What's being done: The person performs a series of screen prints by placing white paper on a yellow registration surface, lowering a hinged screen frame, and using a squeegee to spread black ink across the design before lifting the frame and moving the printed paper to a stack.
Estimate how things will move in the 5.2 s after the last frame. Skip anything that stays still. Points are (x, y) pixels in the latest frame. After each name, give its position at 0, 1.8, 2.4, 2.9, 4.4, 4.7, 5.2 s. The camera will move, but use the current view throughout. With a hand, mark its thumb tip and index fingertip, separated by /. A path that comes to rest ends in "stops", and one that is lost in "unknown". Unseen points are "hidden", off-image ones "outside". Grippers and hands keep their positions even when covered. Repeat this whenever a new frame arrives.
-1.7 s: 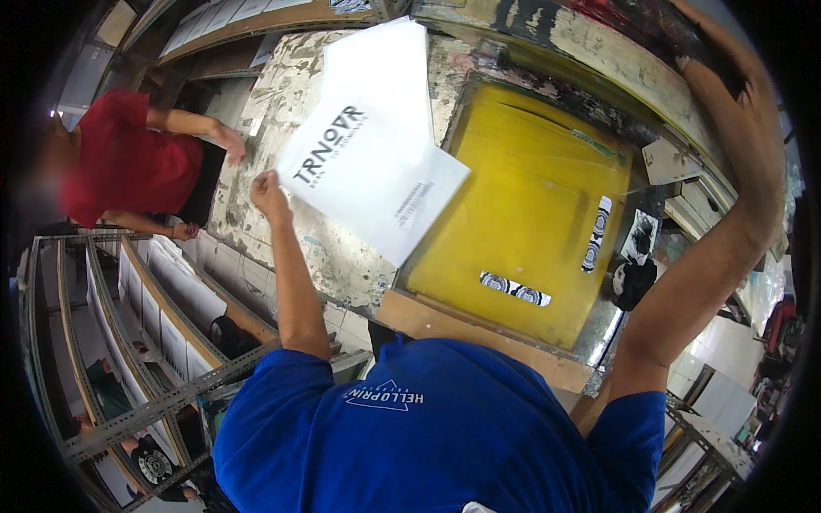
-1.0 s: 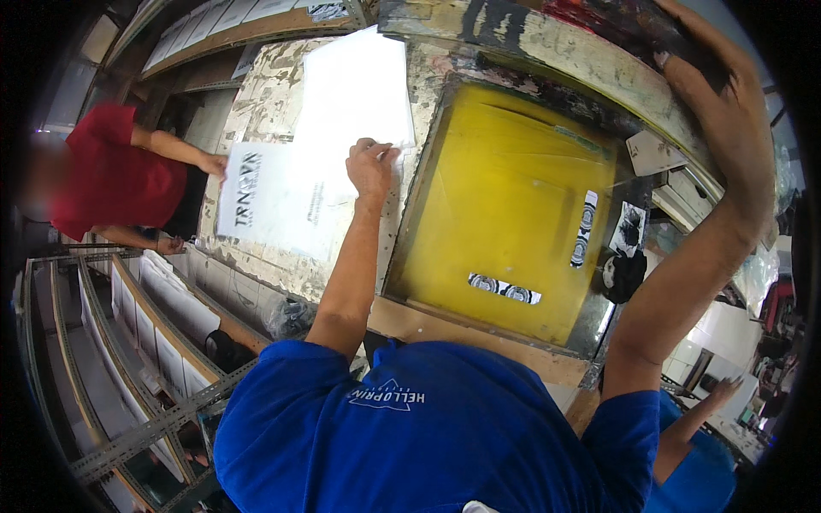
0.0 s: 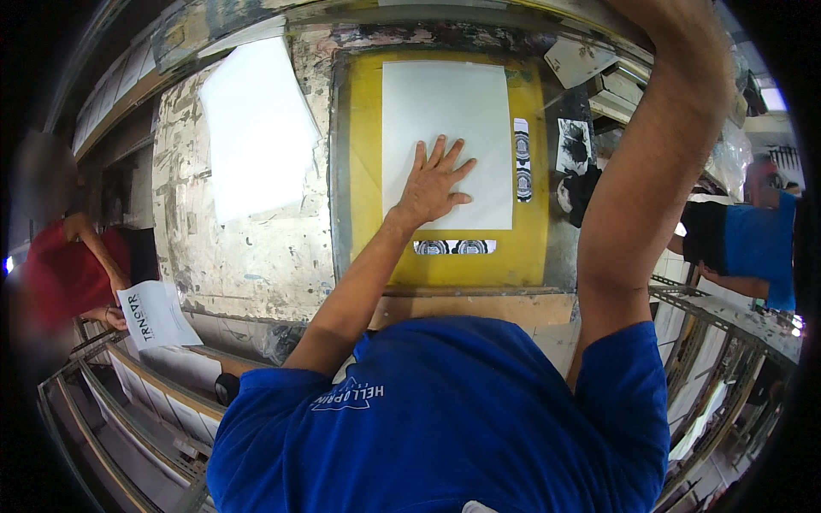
red hinged screen frame: hidden (444, 145) (438, 143) (443, 144) outside outside outside
ink-stained red squeegee: hidden (457, 206) (450, 52) (448, 24) hidden hidden outside
white paper sheet: (446, 144) hidden hidden hidden (463, 146) (461, 138) (306, 160)
left hand: (469, 201)/(473, 163) (386, 271)/(350, 239) (388, 276)/(351, 243) (388, 277)/(348, 243) (393, 86)/(381, 76) (388, 80)/(382, 82) (221, 179)/(222, 180)

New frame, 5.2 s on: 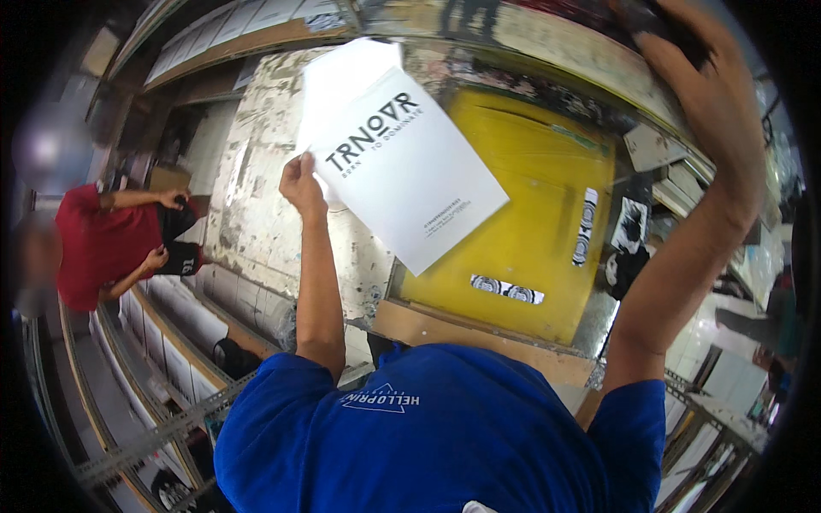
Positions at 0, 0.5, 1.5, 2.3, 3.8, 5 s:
red hinged screen frame: (539, 45) (531, 48) (541, 51) (593, 97) (526, 198) (519, 194)
ink-stained red squeegee: (584, 13) (594, 11) hidden hidden (518, 269) (547, 102)
white paper sheet: (408, 167) (307, 202) (234, 216) (234, 216) hidden hidden
white paper sheet: (344, 74) (344, 74) (449, 176) (528, 204) hidden hidden
left hand: (307, 154)/(307, 156) (236, 211)/(227, 222) (455, 206)/(445, 179) (530, 251)/(539, 217) (439, 292)/(409, 242) (436, 299)/(412, 255)
right hand: (644, 44)/outside (660, 52)/outside (646, 50)/outside (667, 62)/(625, 16) (513, 269)/(510, 233) (542, 104)/(531, 74)

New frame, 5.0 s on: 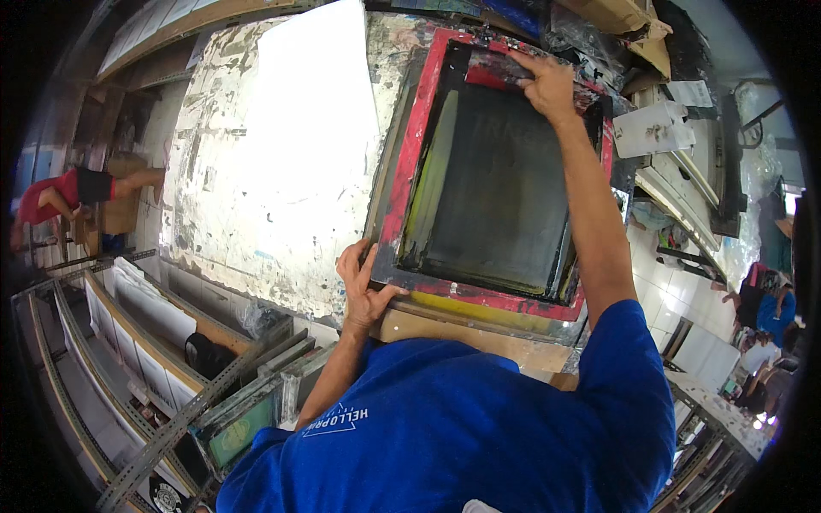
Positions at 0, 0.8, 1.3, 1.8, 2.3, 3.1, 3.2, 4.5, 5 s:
red hinged screen frame: (494, 177) (522, 185) (613, 119) (662, 108) (592, 39) (539, 31) (539, 32) (613, 90) (629, 124)
ink-stained red squeegee: (529, 80) (509, 277) (677, 99) (707, 89) (699, 53) (653, 26) (652, 26) hidden hidden
white paper sheet: hidden hidden (602, 262) (527, 197) (451, 165) (255, 194) stops
white paper sheet: (314, 96) (314, 96) (314, 96) (314, 96) (314, 96) (314, 96) (314, 96) (473, 171) (507, 192)
left hand: (406, 290)/(378, 246) (407, 276)/(354, 228) (446, 83)/(432, 69) (461, 94)/(455, 89) (323, 113)/(320, 113) (254, 149)/(236, 148) (307, 125)/(295, 117) (476, 213)/(484, 177) (510, 235)/(520, 200)
right hand: (523, 80)/(514, 48) (513, 299)/(515, 254) (685, 158)/(711, 58) (710, 137)/(721, 40) (676, 102)/(696, 24) (673, 104)/(679, 23) (672, 105)/(680, 21) (684, 94)/(695, 42) (656, 32)/(685, 37)

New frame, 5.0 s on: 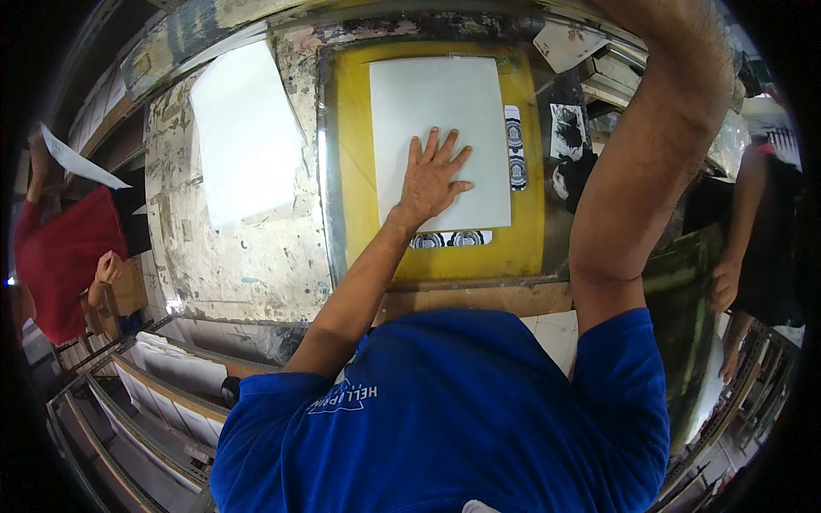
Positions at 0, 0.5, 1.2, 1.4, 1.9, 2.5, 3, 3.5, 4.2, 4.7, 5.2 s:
red hinged screen frame: (410, 6) (422, 78) (430, 131) (432, 139) (433, 130) (430, 136) (436, 137) (428, 129) outside outside outside
ink-stained red squeegee: hidden hidden (426, 202) (453, 211) (447, 156) (430, 35) (436, 21) (442, 194) hidden hidden hidden
white paper sheet: (439, 144) (442, 146) hidden hidden hidden hidden hidden hidden (438, 146) (443, 143) (336, 157)
left hand: (470, 187)/(467, 150) (473, 192)/(473, 156) (354, 250)/(310, 217) (381, 268)/(333, 228) (382, 266)/(345, 236) (385, 271)/(345, 238) (386, 271)/(342, 239) (363, 270)/(295, 224) (362, 71)/(349, 55) (374, 73)/(370, 72) (231, 174)/(230, 173)

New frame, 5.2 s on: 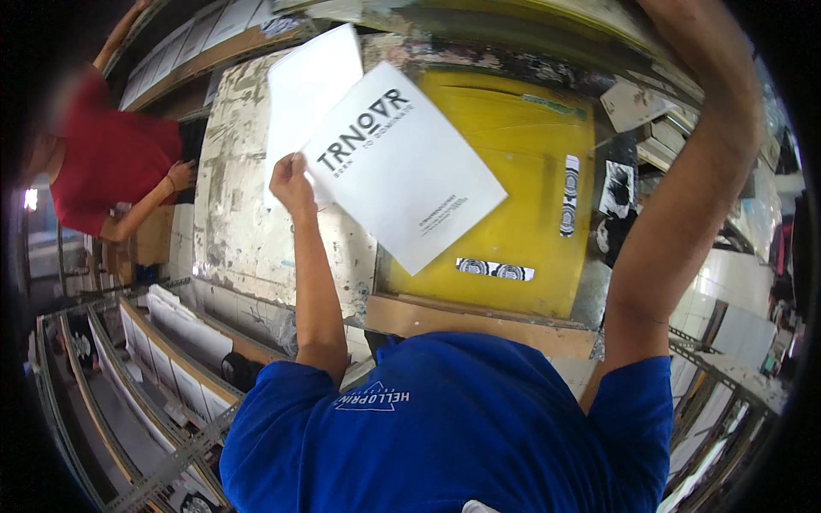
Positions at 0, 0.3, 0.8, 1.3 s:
red hinged screen frame: (524, 23) (512, 18) (501, 11) (525, 15)
white paper sheet: (404, 167) (323, 191) (272, 206) (272, 206)
white paper sheet: (312, 83) (312, 83) (310, 107) (383, 126)
left hand: (298, 156)/(297, 155) (235, 218)/(235, 218) (355, 129)/(345, 121) (419, 170)/(414, 159)

